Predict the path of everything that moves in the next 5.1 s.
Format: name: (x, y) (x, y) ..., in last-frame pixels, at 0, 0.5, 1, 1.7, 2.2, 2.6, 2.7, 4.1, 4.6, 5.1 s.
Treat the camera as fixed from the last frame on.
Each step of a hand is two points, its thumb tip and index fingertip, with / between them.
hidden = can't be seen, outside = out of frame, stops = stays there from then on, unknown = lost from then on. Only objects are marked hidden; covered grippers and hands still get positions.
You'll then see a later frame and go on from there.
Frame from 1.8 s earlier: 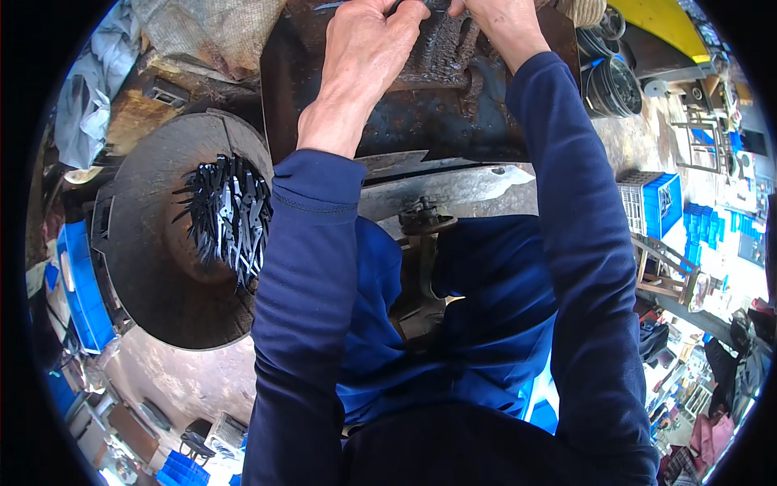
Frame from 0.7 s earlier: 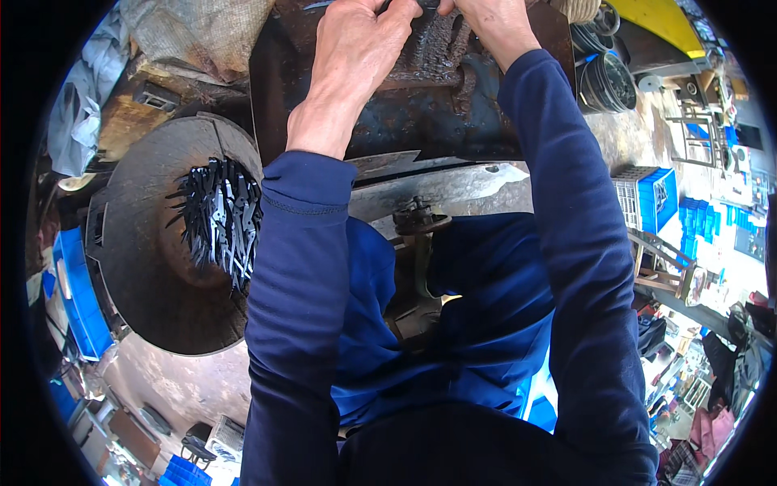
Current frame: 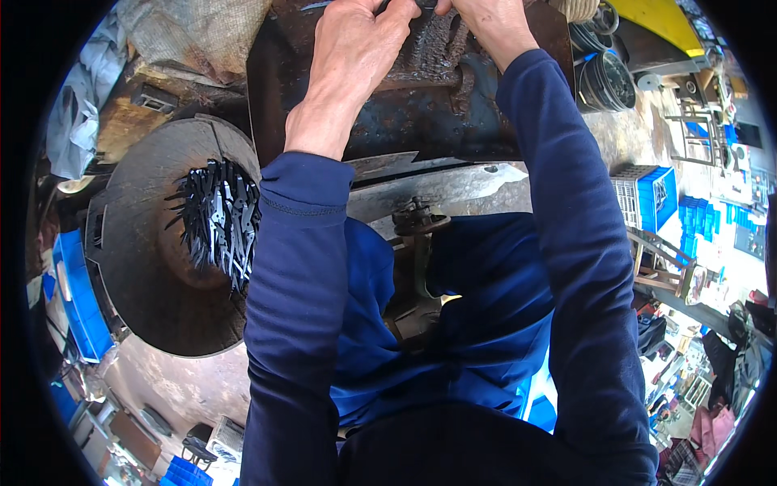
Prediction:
rusty hinged grinding jig with lever handle: (431, 44) (432, 44) (431, 44) (433, 45) (431, 43) (418, 53) (422, 59) (463, 159) stops
bunch of toothed black wire stripper halves: hidden hidden hidden hidden hidden outside outside (528, 61) (535, 67) (547, 77)
pair of black wire stripper halves: (316, 6) (316, 6) (315, 5) (316, 5) (309, 5) hidden hidden (450, 37) (493, 64) (506, 71)
pair of black wire stripper halves: hidden hidden hidden hidden hidden outside outside (405, 22) (367, 28) (385, 74)
right hand: outside outside outside outside outside outside outside (496, 42)/(480, 36) (500, 47)/(490, 47) (513, 59)/(498, 58)

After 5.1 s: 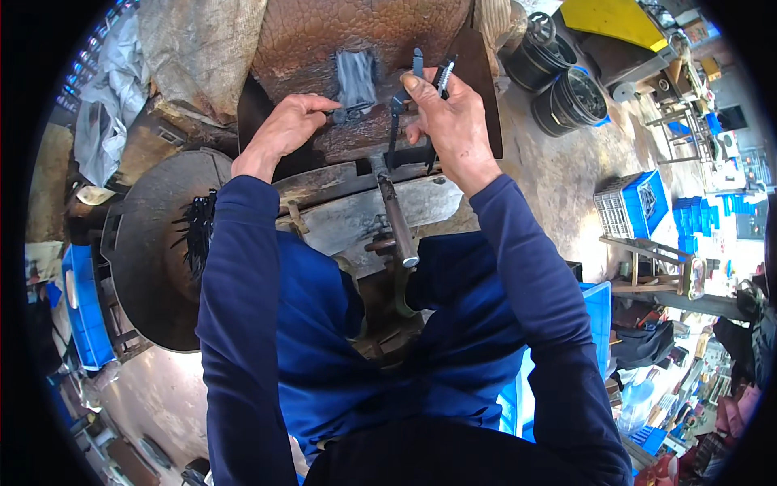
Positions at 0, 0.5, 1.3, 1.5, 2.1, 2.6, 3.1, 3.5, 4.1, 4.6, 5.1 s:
bunch of toothed black wire stripper halves: (443, 83) (443, 78) (408, 99) (468, 102) (708, 239) (686, 346) (505, 246) (397, 174) (419, 169) (430, 206) (370, 149)
pair of black wire stripper halves: (409, 87) (413, 72) (299, 42) (340, 42) hidden hidden (311, 189) (251, 142) (292, 128) (260, 176) (282, 96)
left hand: (323, 117)/(337, 111) (390, 84)/(392, 72) (329, 52)/(321, 51) (284, 36)/(297, 37) unknown
right hand: (407, 75)/(407, 80) (406, 70)/(405, 74) (382, 112)/(359, 116) (433, 109)/(391, 117) (704, 330)/(504, 193) (610, 452)/(474, 274) (397, 286)/(347, 218) (310, 204)/(297, 183) (342, 192)/(318, 169) (322, 240)/(314, 211) (324, 166)/(330, 141)

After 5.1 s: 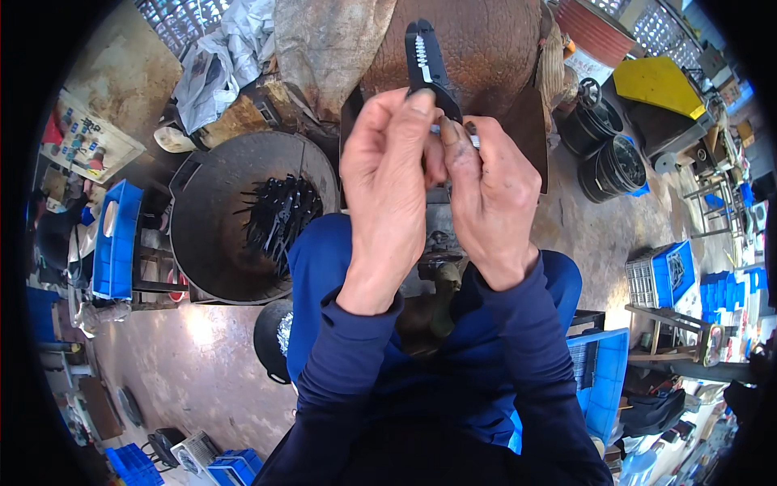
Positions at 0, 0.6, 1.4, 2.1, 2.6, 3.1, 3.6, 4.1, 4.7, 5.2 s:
rusty hinged grinding jig with lever handle: (437, 200) (437, 200) (432, 172) (429, 157) (413, 118) (430, 111) (415, 109) (421, 101) (454, 100) (449, 99)
bunch of toothed black wire stripper halves: (471, 136) (445, 149) (548, 174) (512, 216) (499, 48) (499, 31) (485, 34) (480, 34) hidden hidden
pair of black wire stripper halves: (437, 92) (410, 113) hidden hidden hidden hidden hidden hidden hidden hidden
pair of black wire stripper halves: hidden hidden hidden (406, 125) (404, 101) (402, 84) (391, 86) (400, 85) hidden hidden
pair of black wire stripper halves: hidden hidden hidden hidden hidden hidden (280, 232) (299, 178) (382, 44) (399, 59)
left hand: (413, 100)/(426, 107) (399, 118)/(411, 121) (459, 133)/(453, 120) (267, 223)/(265, 217) (281, 233)/(276, 226) (276, 240)/(270, 238) (276, 243)/(272, 242) (284, 189)/(287, 188) (376, 60)/(390, 66) (400, 71)/(408, 70)
right hand: (446, 137)/(447, 128) (431, 149)/(436, 137) (552, 145)/(536, 143) (480, 211)/(480, 187) (472, 49)/(471, 51) (476, 32)/(469, 38) (461, 32)/(464, 34) (453, 31)/(457, 37) (441, 39)/(452, 38) (441, 36)/(449, 38)

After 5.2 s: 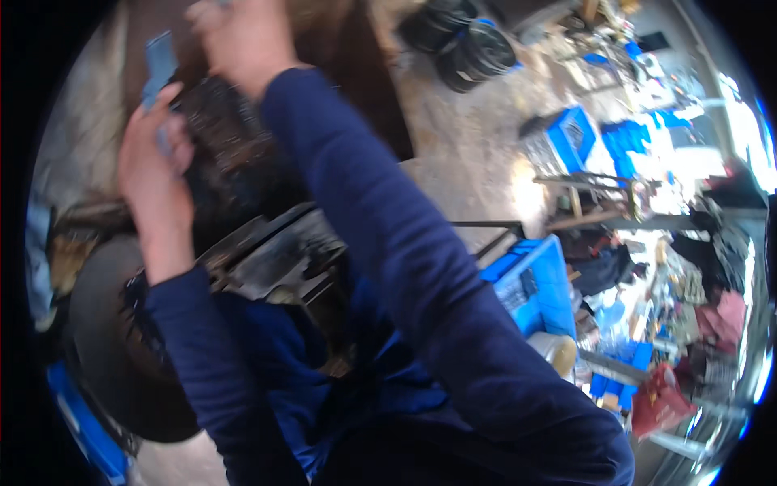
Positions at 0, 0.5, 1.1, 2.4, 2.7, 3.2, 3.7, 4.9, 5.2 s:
rusty hinged grinding jig with lever handle: (228, 122) (241, 109) (247, 120) hidden hidden hidden (283, 100) (273, 176) (273, 176)
bunch of toothed black wire stripper halves: hidden hidden hidden outside outside outside outside (324, 85) (308, 72)
pair of black wire stripper halves: hidden hidden hidden (181, 100) (184, 99) (183, 99) hidden hidden (266, 90)
pair of black wire stripper halves: (155, 83) (143, 100) hidden (215, 51) (210, 48) (195, 47) (174, 56) (217, 106) (232, 98)
left hand: (161, 101)/(176, 86) (148, 105)/(161, 94) (156, 91)/(167, 92) (203, 73)/(218, 76) (199, 74)/(214, 79) (183, 77)/(200, 79) (160, 89)/(180, 89) (219, 118)/(222, 125) (235, 112)/(248, 122)
right hand: (205, 9)/(221, 2) outside outside outside outside outside (250, 10)/(255, 10) (291, 93)/(285, 94) (265, 90)/(264, 84)

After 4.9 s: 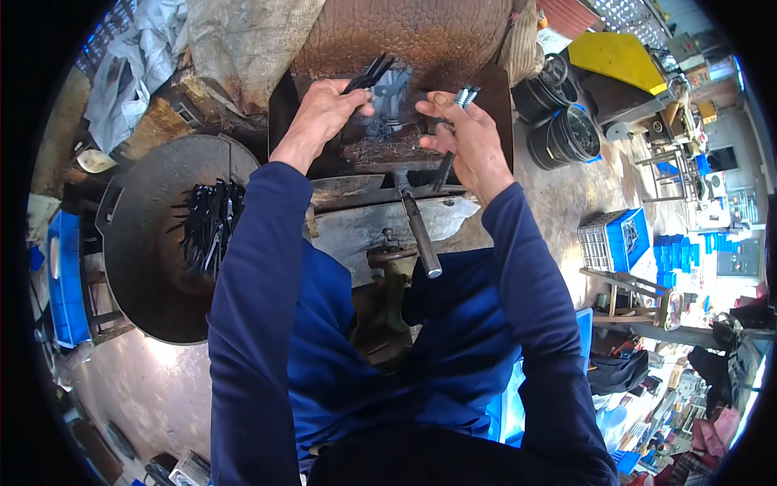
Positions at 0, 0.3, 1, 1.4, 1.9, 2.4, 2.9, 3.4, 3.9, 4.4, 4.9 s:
rusty hinged grinding jig with lever handle: (391, 152) (391, 152) (391, 152) (391, 152) (391, 152) (394, 138) (408, 112) (428, 81) (388, 90) (399, 88) (390, 86)
bunch of toothed black wire stripper halves: (461, 102) (459, 87) (503, 111) (514, 120) (481, 176) (464, 207) (465, 31) (455, 8) stops
pair of black wire stripper halves: hidden (414, 87) (464, 116) (480, 121) hidden hidden hidden hidden hidden hidden hidden
pair of black wire stripper halves: (363, 81) (391, 78) (369, 121) (366, 125) (371, 123) (363, 97) (355, 76) (348, 57) (339, 60) (349, 57) (342, 57)
black wire stripper halves: hidden hidden hidden hidden (337, 94) (351, 71) (367, 45) (381, 44) hidden hidden hidden
left hand: (365, 90)/(362, 98) (394, 88)/(397, 101) (359, 121)/(363, 119) (348, 125)/(354, 119) (332, 103)/(325, 99) (341, 80)/(338, 80) (360, 61)/(360, 67) (371, 63)/(371, 69) (272, 100)/(281, 96) (220, 229)/(212, 228) (218, 239)/(211, 238)
right hand: (438, 96)/(429, 96) (426, 83)/(422, 80) (481, 102)/(467, 105) (499, 108)/(481, 110) (449, 181)/(446, 173) (425, 217)/(418, 191) (423, 25)/(425, 23) (418, 3)/(417, 11) (416, 5)/(417, 9) (419, 5)/(400, 13) (421, 4)/(417, 2)

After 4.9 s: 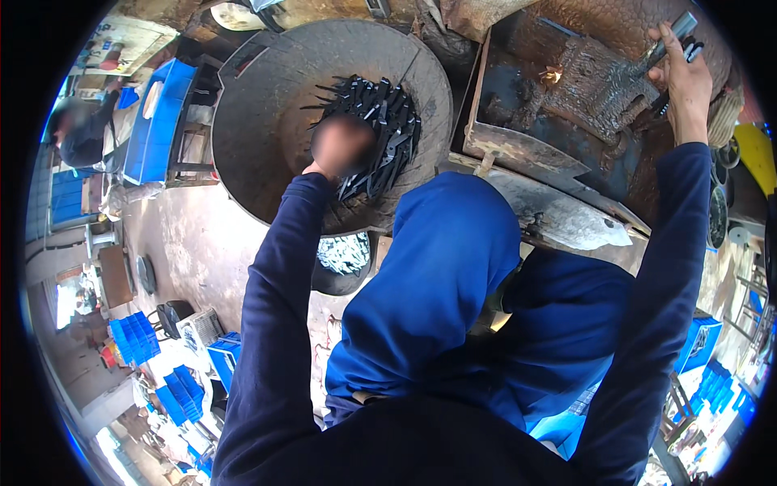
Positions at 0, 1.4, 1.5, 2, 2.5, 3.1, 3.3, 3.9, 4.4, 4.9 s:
rusty hinged grinding jig with lever handle: (605, 84) (606, 101) (616, 118) (592, 75) (599, 85) (592, 82) (593, 79) (588, 79) (583, 78) (576, 78)
bunch of toothed black wire stripper halves: (692, 52) (672, 41) (682, 46) (693, 51) (700, 54) (703, 58) (703, 57) (699, 55) stops
black wire stripper halves: hidden (610, 53) (663, 59) (668, 66) (682, 70) (672, 57) (671, 56) (663, 52) stops
left hand: (363, 137)/(354, 134) (616, 75)/(616, 80) (662, 83)/(656, 89) (658, 87)/(666, 98) (670, 90)/(662, 86) (663, 71)/(656, 88) (662, 68)/(654, 85) (656, 65)/(649, 83) (655, 64)/(647, 81) (653, 66)/(646, 68)

